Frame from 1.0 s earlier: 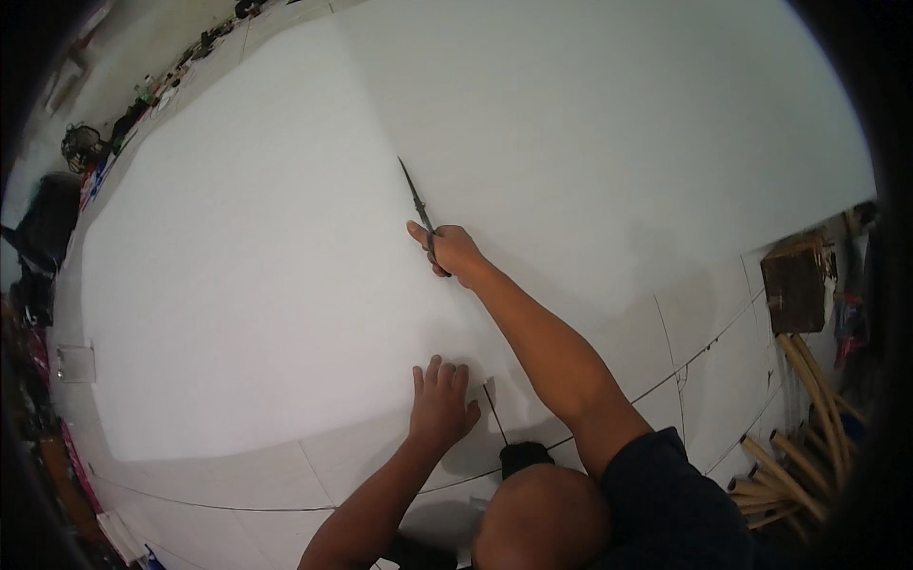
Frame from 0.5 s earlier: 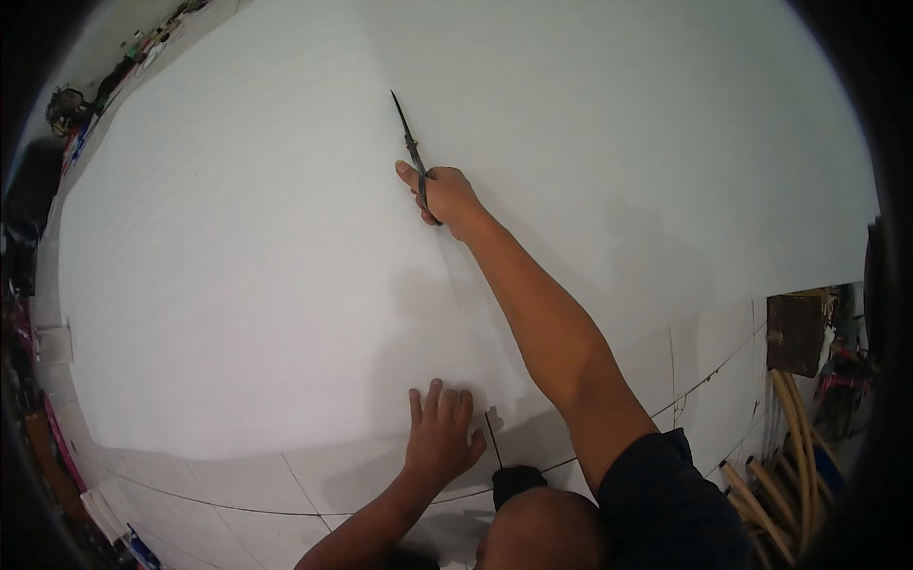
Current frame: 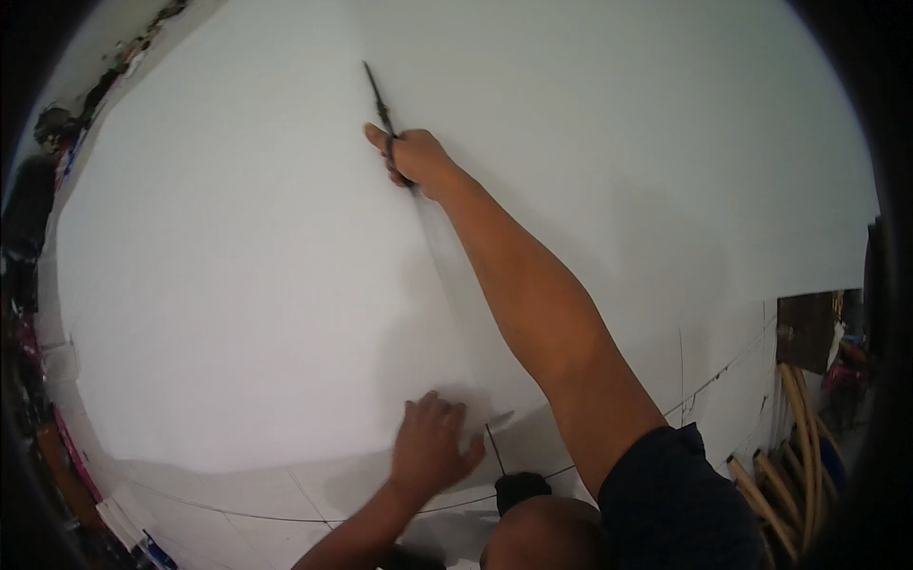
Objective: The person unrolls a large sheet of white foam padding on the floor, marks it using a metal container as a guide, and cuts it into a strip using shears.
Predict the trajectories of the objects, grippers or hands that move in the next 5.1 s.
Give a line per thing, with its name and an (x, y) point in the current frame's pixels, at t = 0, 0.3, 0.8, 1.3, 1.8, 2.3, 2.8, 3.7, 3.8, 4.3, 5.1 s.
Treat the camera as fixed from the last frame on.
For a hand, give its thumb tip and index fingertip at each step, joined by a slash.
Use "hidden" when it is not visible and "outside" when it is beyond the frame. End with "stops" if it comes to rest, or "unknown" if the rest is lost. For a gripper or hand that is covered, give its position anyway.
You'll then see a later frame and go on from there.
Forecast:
black shears: (387, 123) (380, 114) (386, 107) (382, 88) (375, 35) (370, 35) outside outside outside (490, 159) (650, 324)
left hand: (473, 431)/(453, 404) (347, 188)/(308, 169) (362, 204)/(322, 182) (378, 235)/(335, 210) (366, 197)/(328, 181) (331, 55)/(305, 45) (332, 63)/(305, 52) (336, 71)/(308, 58) (334, 71)/(306, 58) (330, 64)/(303, 50) (254, 508)/(244, 500)
right hand: (364, 127)/(390, 156) (361, 125)/(385, 155) (381, 143)/(402, 175) (377, 131)/(401, 157) (364, 61)/(387, 88) (361, 61)/(386, 83) (337, 6)/(358, 29) outside (368, 12)/(393, 18) (482, 191)/(518, 165) (617, 366)/(635, 358)

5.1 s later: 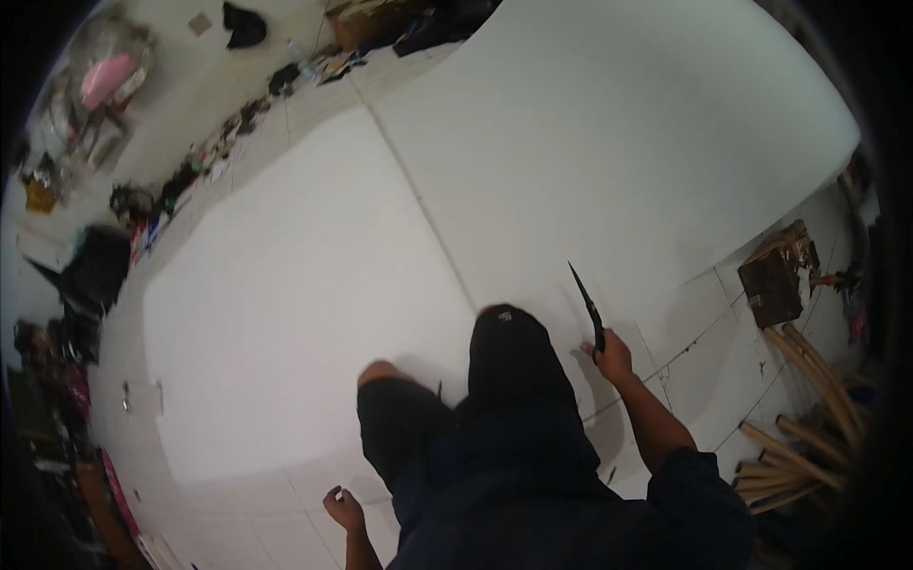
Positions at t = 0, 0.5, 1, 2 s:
black shears: (592, 312) (517, 417) stops
large white foam sheet: (613, 142) (613, 142) (609, 238) (674, 155)
left hand: (345, 486)/(337, 483) (383, 447)/(364, 426) (390, 530)/(371, 511) outside
right hand: (585, 346)/(599, 341) (582, 430)/(579, 417) (513, 397)/(495, 386) (573, 254)/(578, 258)

